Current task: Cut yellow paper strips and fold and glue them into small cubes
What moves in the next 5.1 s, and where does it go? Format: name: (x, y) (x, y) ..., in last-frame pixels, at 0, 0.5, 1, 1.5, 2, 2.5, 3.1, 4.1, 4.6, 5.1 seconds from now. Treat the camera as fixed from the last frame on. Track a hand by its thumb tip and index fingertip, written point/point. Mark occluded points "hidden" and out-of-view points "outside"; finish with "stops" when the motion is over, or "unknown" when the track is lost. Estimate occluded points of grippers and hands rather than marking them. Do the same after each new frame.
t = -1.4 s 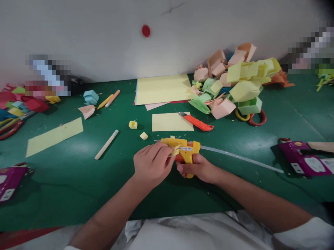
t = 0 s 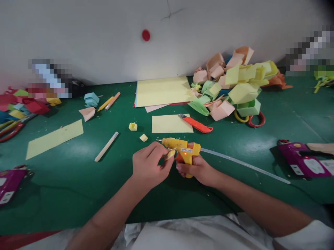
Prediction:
yellow hot glue gun: (184, 149) (184, 150) (184, 150) (184, 151) (191, 147) (182, 152) (179, 156) (176, 162) (176, 167) (177, 167)
folded yellow paper scrap: (171, 153) (170, 151) (175, 156) (165, 147) (154, 143) (168, 148) (173, 150) (163, 139) (168, 151) (168, 153)
left hand: (171, 153)/(166, 159) (168, 151)/(165, 156) (174, 155)/(170, 161) (167, 146)/(158, 154) (156, 142)/(152, 154) (166, 149)/(164, 152) (170, 154)/(167, 156) (161, 142)/(157, 146) (168, 154)/(158, 157) (167, 154)/(159, 160)
right hand: (175, 168)/(179, 166) (175, 169)/(180, 167) (175, 169)/(179, 166) (175, 169)/(179, 166) (186, 160)/(195, 149) (195, 154)/(192, 152) (191, 157)/(189, 159) (187, 162)/(190, 168) (187, 167)/(191, 172) (187, 167)/(190, 173)

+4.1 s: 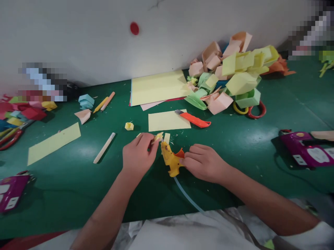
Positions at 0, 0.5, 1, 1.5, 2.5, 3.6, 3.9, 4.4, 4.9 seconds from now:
folded yellow paper scrap: (159, 138) (164, 149) (164, 151) (165, 152) (168, 149) (167, 148) (167, 147) (158, 139) (158, 146)
left hand: (157, 141)/(153, 145) (164, 152)/(155, 156) (164, 153)/(155, 159) (164, 154)/(157, 159) (163, 152)/(161, 154) (164, 150)/(160, 155) (163, 149)/(161, 153) (157, 140)/(152, 146) (159, 146)/(158, 152)
right hand: (184, 159)/(188, 165) (184, 164)/(188, 169) (184, 164)/(188, 170) (182, 167)/(187, 172) (182, 165)/(188, 170) (182, 165)/(186, 170) stops

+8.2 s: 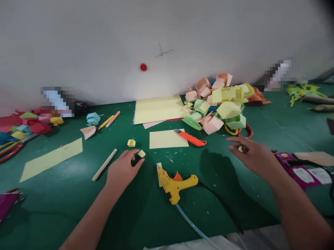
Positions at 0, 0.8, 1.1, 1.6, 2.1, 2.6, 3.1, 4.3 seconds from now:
small closed yellow paper cube: (141, 153) (135, 155) (128, 154) stops
folded pink paper scrap: (88, 132) (88, 132) (88, 132) (88, 132) (88, 132) (89, 130) (118, 142) (169, 169)
left hand: (141, 159)/(137, 151) (134, 158)/(134, 152) (127, 157)/(127, 151) (117, 155)/(119, 150) (106, 147)/(107, 144) (93, 136)/(89, 136) (115, 148)/(117, 151) (173, 206)/(178, 198)
right hand: (229, 148)/(228, 141) (178, 157)/(172, 146) (178, 157)/(172, 146) (179, 158)/(173, 147) (179, 157)/(173, 147) (180, 157)/(173, 147) (178, 157)/(172, 146) (176, 171)/(168, 173)

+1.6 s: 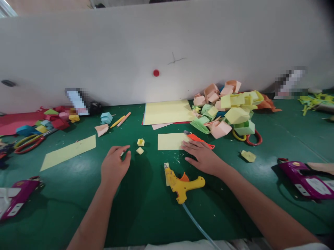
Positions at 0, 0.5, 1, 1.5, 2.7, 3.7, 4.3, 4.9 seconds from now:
folded pink paper scrap: (102, 129) (102, 129) (102, 128) (129, 140) (176, 170) (174, 170) (174, 169) (173, 171)
left hand: (129, 151)/(130, 147) (119, 143)/(120, 141) (107, 132)/(103, 132) (129, 143)/(129, 147) (180, 203)/(185, 196) (184, 205)/(185, 207) stops
right hand: (187, 158)/(180, 148) (187, 158)/(180, 148) (187, 158)/(180, 148) (186, 157)/(180, 147) (184, 170)/(176, 171) (177, 174)/(175, 176) (179, 167)/(174, 171) (176, 174)/(173, 173)

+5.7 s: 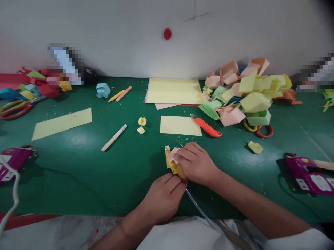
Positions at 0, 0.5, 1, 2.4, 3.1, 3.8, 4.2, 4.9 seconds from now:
folded pink paper scrap: (174, 154) (171, 159) (177, 150) (176, 149) (174, 153) (175, 151) (173, 153) (177, 147)
right hand: (178, 159)/(174, 159) (176, 163)/(172, 164) (183, 151)/(176, 152) (184, 150)/(176, 152) (179, 157)/(174, 159) (182, 150)/(176, 154) (178, 154)/(172, 157) (184, 148)/(176, 151)

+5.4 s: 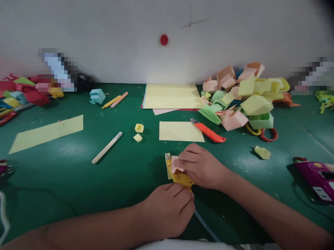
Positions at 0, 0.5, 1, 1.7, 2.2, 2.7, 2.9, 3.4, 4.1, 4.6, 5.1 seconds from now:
folded pink paper scrap: (176, 165) (192, 143) (186, 158) (186, 163) (191, 156) (193, 157) (197, 157) (201, 158) (178, 166) stops
right hand: (183, 166)/(176, 168) (197, 144)/(192, 142) (187, 154)/(182, 151) (190, 157)/(184, 160) (195, 154)/(190, 158) (192, 154)/(191, 157) (192, 155)/(189, 151) (197, 159)/(199, 164) (184, 168)/(177, 167) stops

